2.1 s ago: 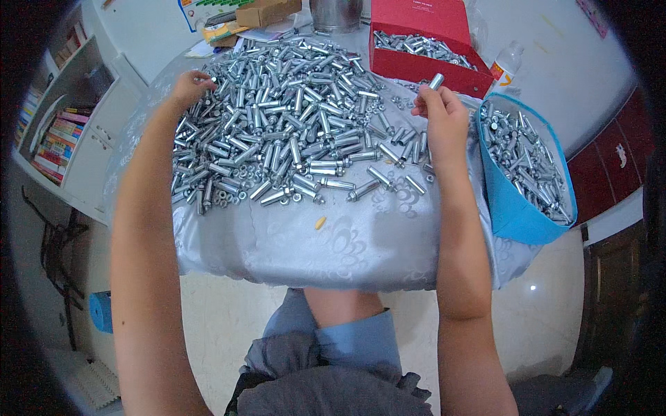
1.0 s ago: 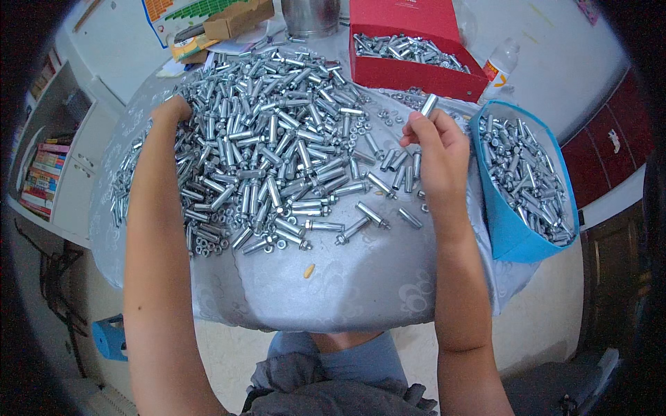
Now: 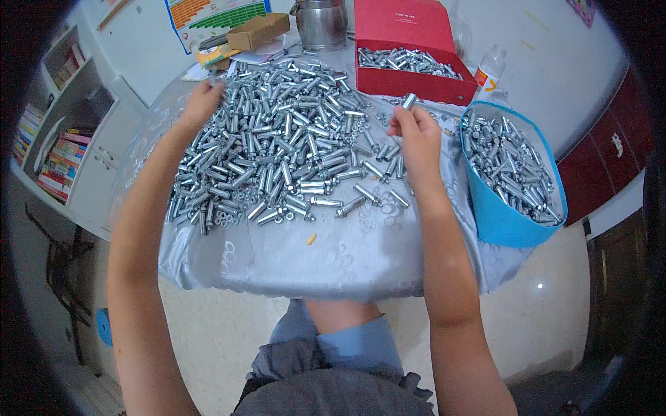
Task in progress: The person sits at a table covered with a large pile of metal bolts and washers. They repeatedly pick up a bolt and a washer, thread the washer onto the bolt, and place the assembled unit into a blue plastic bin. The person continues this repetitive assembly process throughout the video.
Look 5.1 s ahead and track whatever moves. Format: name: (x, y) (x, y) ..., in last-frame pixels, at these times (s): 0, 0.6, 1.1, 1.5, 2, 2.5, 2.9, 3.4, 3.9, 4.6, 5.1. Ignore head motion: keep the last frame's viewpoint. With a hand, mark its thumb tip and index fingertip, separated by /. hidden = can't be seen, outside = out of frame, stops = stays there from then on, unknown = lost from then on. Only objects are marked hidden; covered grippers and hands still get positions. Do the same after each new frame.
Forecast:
metal bolt sleeve: (408, 103) (363, 125) (337, 139) (341, 141) (318, 171) (312, 172) (312, 164) (289, 153) hidden hidden hidden
threaded metal bolt: (216, 80) (280, 128) (305, 146) (309, 147) (310, 172) (322, 168) (310, 159) (295, 149) hidden hidden hidden
small metal washer: hidden hidden hidden hidden hidden hidden hidden hidden hidden (397, 122) (407, 136)
left hand: (225, 83)/(220, 94) (283, 133)/(280, 123) (301, 140)/(302, 164) (309, 149)/(304, 169) (305, 146)/(322, 164) (314, 147)/(322, 168) (324, 155)/(311, 176) (298, 137)/(293, 150) (307, 140)/(305, 154) (314, 142)/(313, 156) (316, 144)/(314, 157)
right hand: (398, 107)/(395, 120) (358, 138)/(357, 132) (339, 149)/(339, 146) (344, 148)/(337, 133) (316, 175)/(311, 164) (378, 134)/(378, 123) (421, 134)/(425, 124) (397, 123)/(397, 114) (398, 128)/(397, 121) (398, 126)/(403, 119) (410, 137)/(417, 136)

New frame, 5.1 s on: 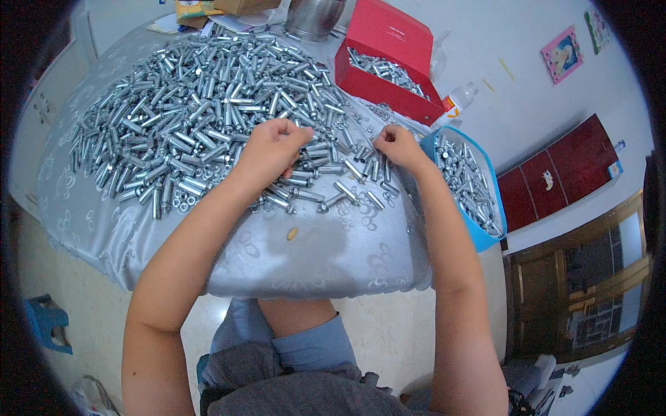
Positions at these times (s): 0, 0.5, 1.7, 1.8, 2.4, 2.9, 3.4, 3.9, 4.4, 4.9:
small metal washer: (375, 141) (367, 131) (332, 144) (329, 146) (327, 155) (323, 153) stops
left hand: (311, 133)/(304, 146) (314, 135)/(305, 148) (320, 136)/(310, 150) (323, 139)/(313, 153) (325, 148)/(312, 161) (323, 141)/(312, 157) (327, 136)/(315, 161) (328, 138)/(325, 156) (329, 136)/(328, 151) (324, 137)/(326, 148)
right hand: (378, 143)/(384, 144) (367, 133)/(372, 132) (342, 142)/(343, 138) (336, 148)/(337, 143) (328, 163)/(329, 156) (332, 157)/(329, 149) (330, 164)/(331, 152) (326, 170)/(324, 153) (336, 159)/(326, 153) (332, 164)/(332, 151)

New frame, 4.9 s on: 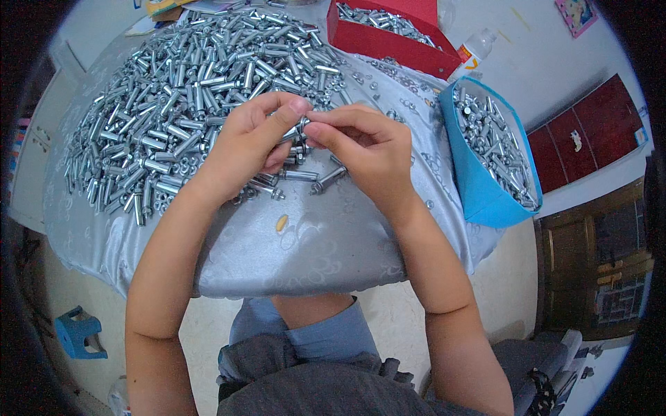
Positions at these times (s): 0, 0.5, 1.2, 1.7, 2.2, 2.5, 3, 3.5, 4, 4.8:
metal bolt sleeve: (290, 133) (291, 133) (289, 137) (280, 133) (270, 129) (269, 138) (285, 138) (290, 136) (289, 138) (291, 145)
threaded metal bolt: (298, 128) (299, 128) (297, 133) (292, 125) (287, 118) (285, 130) (297, 131) (298, 134) (299, 136) (302, 144)
small metal washer: (302, 126) (303, 126) (300, 131) (296, 122) (293, 114) (296, 119) (302, 128) (301, 134) (302, 136) (303, 143)
small hex nut: (429, 204) (429, 204) (429, 204) (429, 204) (429, 204) (428, 200) (300, 122) (298, 132) (302, 135) (305, 144)
left hand: (300, 102)/(311, 115) (302, 102)/(311, 110) (300, 99)/(313, 114) (295, 95)/(314, 122) (289, 101)/(290, 130) (293, 112)/(287, 143) (295, 115)/(305, 140) (288, 98)/(293, 111) (287, 95)/(292, 112) (294, 103)/(301, 117)
right hand: (316, 134)/(314, 119) (312, 137)/(312, 109) (311, 145)/(310, 123) (304, 142)/(308, 110) (431, 192)/(432, 180) (428, 202)/(431, 190) (316, 128)/(316, 107) (311, 135)/(308, 118) (317, 147)/(315, 124) (318, 158)/(321, 133)

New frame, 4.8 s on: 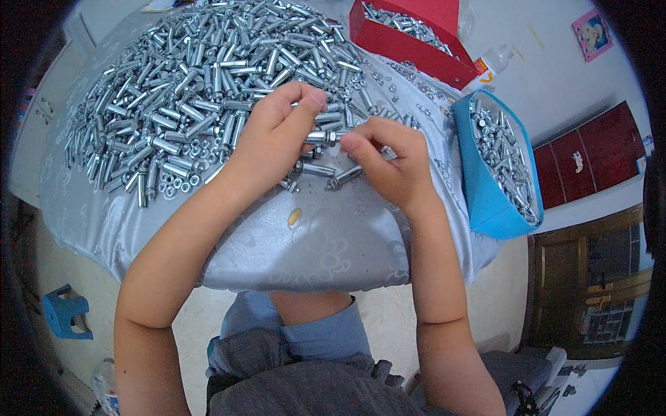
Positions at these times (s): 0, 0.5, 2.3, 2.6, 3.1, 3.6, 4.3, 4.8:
metal bolt sleeve: (418, 161) (418, 161) (409, 135) (411, 138) (391, 110) (362, 115) (362, 120) (360, 111)
threaded metal bolt: hidden hidden hidden (198, 35) (268, 91) (321, 95) (324, 99) (330, 100)
left hand: (322, 95)/(325, 110) (324, 100)/(327, 115) (154, 61)/(157, 52) (209, 36)/(207, 29) (273, 98)/(276, 85) (317, 94)/(312, 85) (311, 90)/(312, 78) (316, 98)/(317, 93)
right hand: (339, 154)/(345, 128) (333, 149)/(335, 140) (396, 142)/(405, 133) (404, 142)/(406, 132) (382, 120)/(384, 105) (371, 117)/(365, 110) stops

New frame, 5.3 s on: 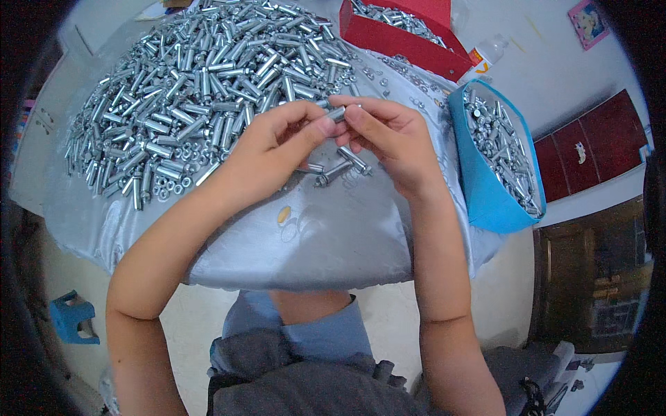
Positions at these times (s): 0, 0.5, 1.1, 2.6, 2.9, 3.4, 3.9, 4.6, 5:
metal bolt sleeve: (336, 114) hidden hidden (321, 119) (316, 113) hidden hidden (291, 138) (294, 138)
threaded metal bolt: (321, 122) hidden hidden (335, 117) (329, 111) (291, 120) (295, 130) (301, 142) (304, 144)
small metal washer: hidden hidden (344, 126) (341, 115) (331, 110) hidden hidden hidden hidden
left hand: (329, 125)/(329, 135) (286, 88)/(275, 129) (291, 92)/(286, 130) (309, 108)/(294, 145) (303, 100)/(285, 139) (313, 106)/(296, 144) (311, 113)/(305, 137) (298, 114)/(293, 136) (298, 120)/(286, 135)
right hand: (351, 111)/(336, 104) (387, 110)/(389, 103) (351, 138)/(356, 125) (352, 115)/(342, 106) (344, 118)/(338, 117) (326, 132)/(327, 123) (315, 146)/(318, 126) (349, 114)/(350, 103) (422, 124)/(418, 116)

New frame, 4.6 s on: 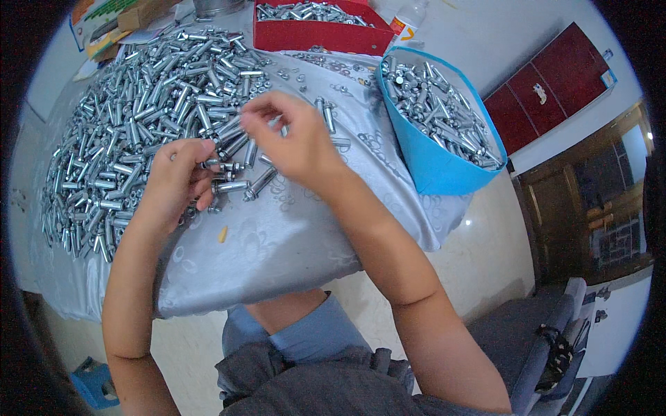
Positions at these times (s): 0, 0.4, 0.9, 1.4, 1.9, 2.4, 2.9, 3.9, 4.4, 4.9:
threaded metal bolt: (219, 164) (223, 164) (215, 150) (225, 153) (217, 152) (218, 152) (220, 152) (219, 152) (222, 154) (222, 157)
small hex nut: hidden (343, 99) (323, 88) (233, 150) (221, 150) (228, 136) (263, 123) hidden hidden hidden
small hex nut: hidden hidden hidden hidden hidden hidden hidden (272, 110) (287, 82) (256, 117)
left hand: (207, 140)/(210, 160) (211, 145)/(206, 161) (209, 134)/(210, 155) (217, 135)/(222, 161) (214, 134)/(215, 152) (216, 130)/(224, 156) (213, 130)/(221, 160) (213, 122)/(228, 152) (217, 126)/(230, 155) (220, 131)/(230, 159)
right hand: (255, 123)/(256, 112) (348, 107)/(343, 101) (324, 92)/(326, 89) (238, 152)/(235, 145) (230, 153)/(231, 142) (235, 141)/(233, 125) (273, 130)/(272, 119) (276, 115)/(276, 109) (292, 89)/(289, 79) (261, 119)/(254, 106)

